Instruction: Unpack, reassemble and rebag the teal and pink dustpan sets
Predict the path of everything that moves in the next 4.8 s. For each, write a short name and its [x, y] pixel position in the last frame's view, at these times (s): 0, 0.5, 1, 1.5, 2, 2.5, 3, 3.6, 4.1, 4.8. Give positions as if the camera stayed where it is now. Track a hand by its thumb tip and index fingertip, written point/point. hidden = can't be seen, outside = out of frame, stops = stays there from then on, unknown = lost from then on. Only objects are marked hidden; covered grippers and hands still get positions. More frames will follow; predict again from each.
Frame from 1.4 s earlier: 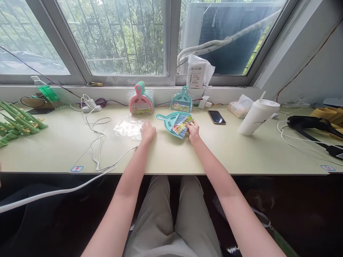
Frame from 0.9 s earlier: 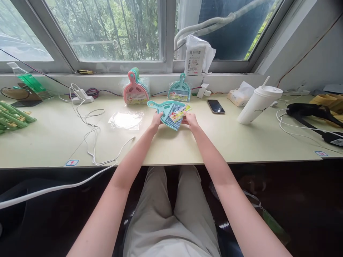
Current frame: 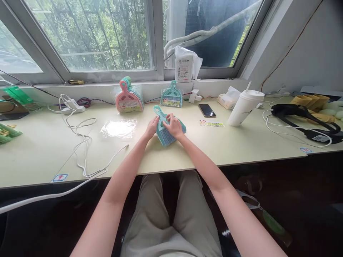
teal dustpan: [171, 128] [173, 126] [171, 128] [160, 130] [162, 136] [164, 135] [164, 135] [164, 135] [162, 136] [178, 134]
small teal brush: [166, 131] [165, 131] [163, 132] [193, 128] [187, 130] [189, 131] [190, 130] [189, 131] [186, 132] [177, 133]
left hand: [160, 117]/[162, 121] [159, 120]/[162, 117] [158, 124]/[160, 119] [149, 125]/[149, 122] [149, 121]/[150, 125] [152, 123]/[153, 125] [141, 121]/[146, 117] [146, 126]/[152, 122] [154, 129]/[152, 131] [161, 132]/[162, 123]
right hand: [164, 123]/[166, 120] [167, 121]/[168, 117] [165, 120]/[166, 121] [188, 121]/[190, 120] [183, 126]/[183, 124] [185, 124]/[187, 124] [198, 116]/[195, 113] [185, 127]/[188, 123] [181, 126]/[182, 121] [171, 130]/[170, 125]

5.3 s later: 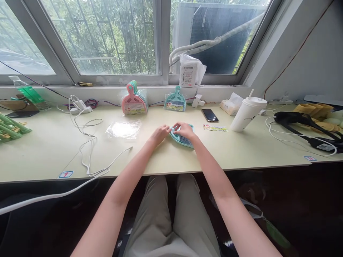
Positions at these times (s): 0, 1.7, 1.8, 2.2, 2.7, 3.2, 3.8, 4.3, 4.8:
teal dustpan: [182, 137] [157, 118] [158, 118] [163, 119] [161, 117] [166, 119] [170, 120] [166, 123] [168, 124]
small teal brush: [182, 136] [156, 120] [158, 121] [162, 121] [161, 119] [165, 121] [170, 121] [165, 124] [168, 125]
colorful paper label: [215, 128] [180, 120] [183, 116] [170, 124] [169, 123] [172, 123] [177, 123] [173, 125] [175, 126]
clear plastic bag: [124, 129] [124, 129] [124, 129] [124, 129] [124, 129] [124, 129] [142, 123] [137, 125] [139, 121]
left hand: [164, 133]/[169, 133] [153, 122]/[151, 116] [154, 123]/[152, 117] [163, 125]/[160, 117] [163, 125]/[160, 117] [155, 118]/[153, 116] [145, 128]/[150, 131] [140, 128]/[141, 129] [139, 125]/[139, 124]
right hand: [174, 133]/[173, 129] [178, 120]/[178, 119] [180, 117]/[180, 116] [164, 126]/[166, 118] unknown

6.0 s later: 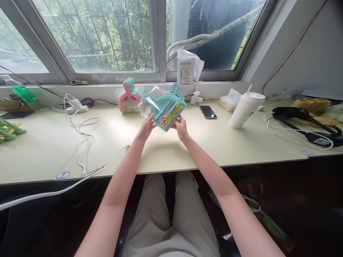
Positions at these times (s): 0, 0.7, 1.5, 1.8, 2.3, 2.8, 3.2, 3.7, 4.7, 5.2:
teal dustpan: [166, 110] [165, 109] [167, 108] [169, 110] [169, 109] [169, 108] [169, 108] [168, 110] [162, 119] [166, 117]
small teal brush: [166, 111] [165, 110] [168, 111] [170, 111] [169, 111] [169, 109] [169, 110] [169, 111] [162, 120] [166, 119]
colorful paper label: [170, 116] [170, 117] [173, 117] [173, 118] [172, 116] [173, 115] [172, 116] [172, 117] [164, 122] [168, 123]
clear plastic bag: [158, 104] [161, 105] [165, 107] [169, 108] [168, 108] [169, 107] [169, 108] [168, 109] [161, 119] [166, 118]
left hand: [154, 112]/[157, 111] [157, 114]/[163, 114] [165, 119]/[167, 115] [167, 122]/[167, 117] [167, 122]/[170, 117] [165, 120]/[166, 116] [165, 122]/[165, 116] [165, 123]/[164, 117] [155, 124]/[158, 121] [160, 128]/[160, 124]
right hand: [172, 116]/[172, 115] [170, 118]/[175, 116] [172, 118]/[177, 115] [177, 115]/[178, 114] [173, 117]/[178, 112] [173, 118]/[178, 112] [174, 117]/[178, 113] [173, 118]/[177, 114] [178, 116]/[176, 117] [180, 118]/[180, 118]

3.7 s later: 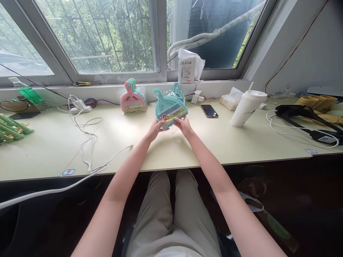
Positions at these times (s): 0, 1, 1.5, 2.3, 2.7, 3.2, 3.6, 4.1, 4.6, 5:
teal dustpan: [169, 109] [163, 118] [167, 117] [164, 107] [139, 109] [130, 104] stops
small teal brush: [170, 111] [163, 119] [167, 118] [164, 109] [140, 111] [130, 106] stops
colorful paper label: [173, 116] [166, 121] [169, 122] [166, 117] [141, 116] [132, 111] stops
clear plastic bag: [169, 109] [162, 118] [167, 117] [164, 108] [139, 109] [130, 104] stops
teal dustpan: [177, 93] [177, 93] [177, 93] [177, 93] [177, 93] [177, 93] [177, 93] [168, 95] [163, 109] [163, 116]
small teal brush: hidden [174, 100] [174, 100] [174, 100] [174, 100] [174, 100] [174, 100] [174, 103] [167, 117] [163, 120]
colorful paper label: hidden [173, 105] [173, 105] [173, 105] [173, 105] [173, 105] [173, 105] [173, 108] [169, 122] [164, 126]
clear plastic bag: hidden [174, 98] [174, 98] [174, 98] [174, 98] [174, 98] [174, 98] [174, 102] [167, 115] [163, 119]
left hand: [166, 122]/[165, 116] [157, 123]/[159, 121] [161, 127]/[161, 123] unknown
right hand: [174, 117]/[178, 113] [179, 115]/[177, 116] [181, 117]/[181, 117] [178, 117]/[181, 112] [154, 117]/[151, 110] [144, 109]/[139, 97] [153, 102]/[152, 94] [182, 106]/[184, 105] [179, 116]/[180, 115] [179, 117]/[175, 116]

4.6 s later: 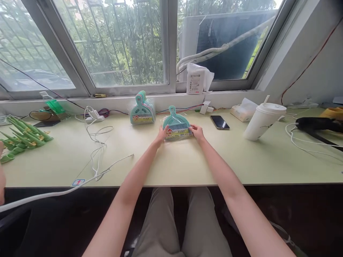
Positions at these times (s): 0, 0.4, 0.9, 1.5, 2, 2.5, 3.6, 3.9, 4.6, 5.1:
teal dustpan: [176, 126] [171, 129] [171, 122] [176, 127] [175, 128] [185, 123] [181, 138] [177, 141] [164, 139] [164, 140]
small teal brush: [176, 127] [171, 131] [171, 124] [176, 127] [175, 129] [185, 124] [175, 141] [183, 141] [194, 141] [196, 143]
colorful paper label: [177, 133] [173, 138] [176, 130] [183, 130] [184, 129] [192, 126] [212, 139] stops
clear plastic bag: [176, 126] [172, 130] [170, 122] [175, 126] [169, 124] [131, 136] [124, 141] stops
left hand: [168, 126]/[166, 125] [163, 133]/[163, 132] [168, 133]/[167, 126] [162, 126]/[168, 128] [158, 127]/[159, 128] [148, 123]/[147, 121] [170, 130]/[173, 133] [168, 132]/[169, 134] [153, 131]/[154, 133] [153, 133]/[153, 135]
right hand: [188, 127]/[189, 126] [188, 129]/[184, 127] [176, 133]/[176, 134] [182, 131]/[185, 128] [183, 130]/[186, 128] [189, 129]/[192, 127] [177, 132]/[178, 132] unknown

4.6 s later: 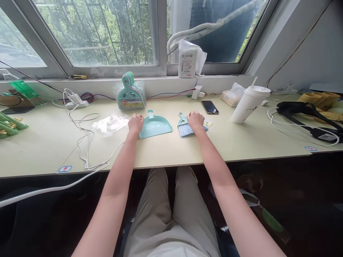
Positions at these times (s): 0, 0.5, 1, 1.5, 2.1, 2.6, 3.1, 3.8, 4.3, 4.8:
teal dustpan: [155, 126] [155, 126] [177, 128] [177, 129] [177, 127] [178, 128] [170, 117] [149, 112] [159, 114] [161, 113]
small teal brush: [185, 126] [186, 128] [177, 127] [177, 127] [177, 127] [177, 128] [171, 121] [151, 115] [160, 117] [160, 115]
colorful paper label: [207, 124] [207, 124] [207, 124] [207, 124] [207, 124] [207, 124] [207, 124] [177, 121] [167, 107] [163, 114]
left hand: [142, 117]/[144, 119] [143, 120]/[143, 121] [163, 122]/[165, 122] [159, 125]/[165, 125] [159, 127]/[164, 127] [160, 125]/[166, 124] [167, 121]/[168, 115] [148, 115]/[146, 114] [160, 117]/[158, 114] [161, 121]/[158, 114]
right hand: [190, 115]/[190, 116] [184, 124]/[185, 118] [171, 125]/[170, 120] [169, 125]/[168, 121] [169, 125]/[168, 122] [170, 125]/[170, 122] [184, 109]/[184, 106] [174, 124]/[174, 121] [170, 112]/[169, 108] [164, 117]/[165, 108]

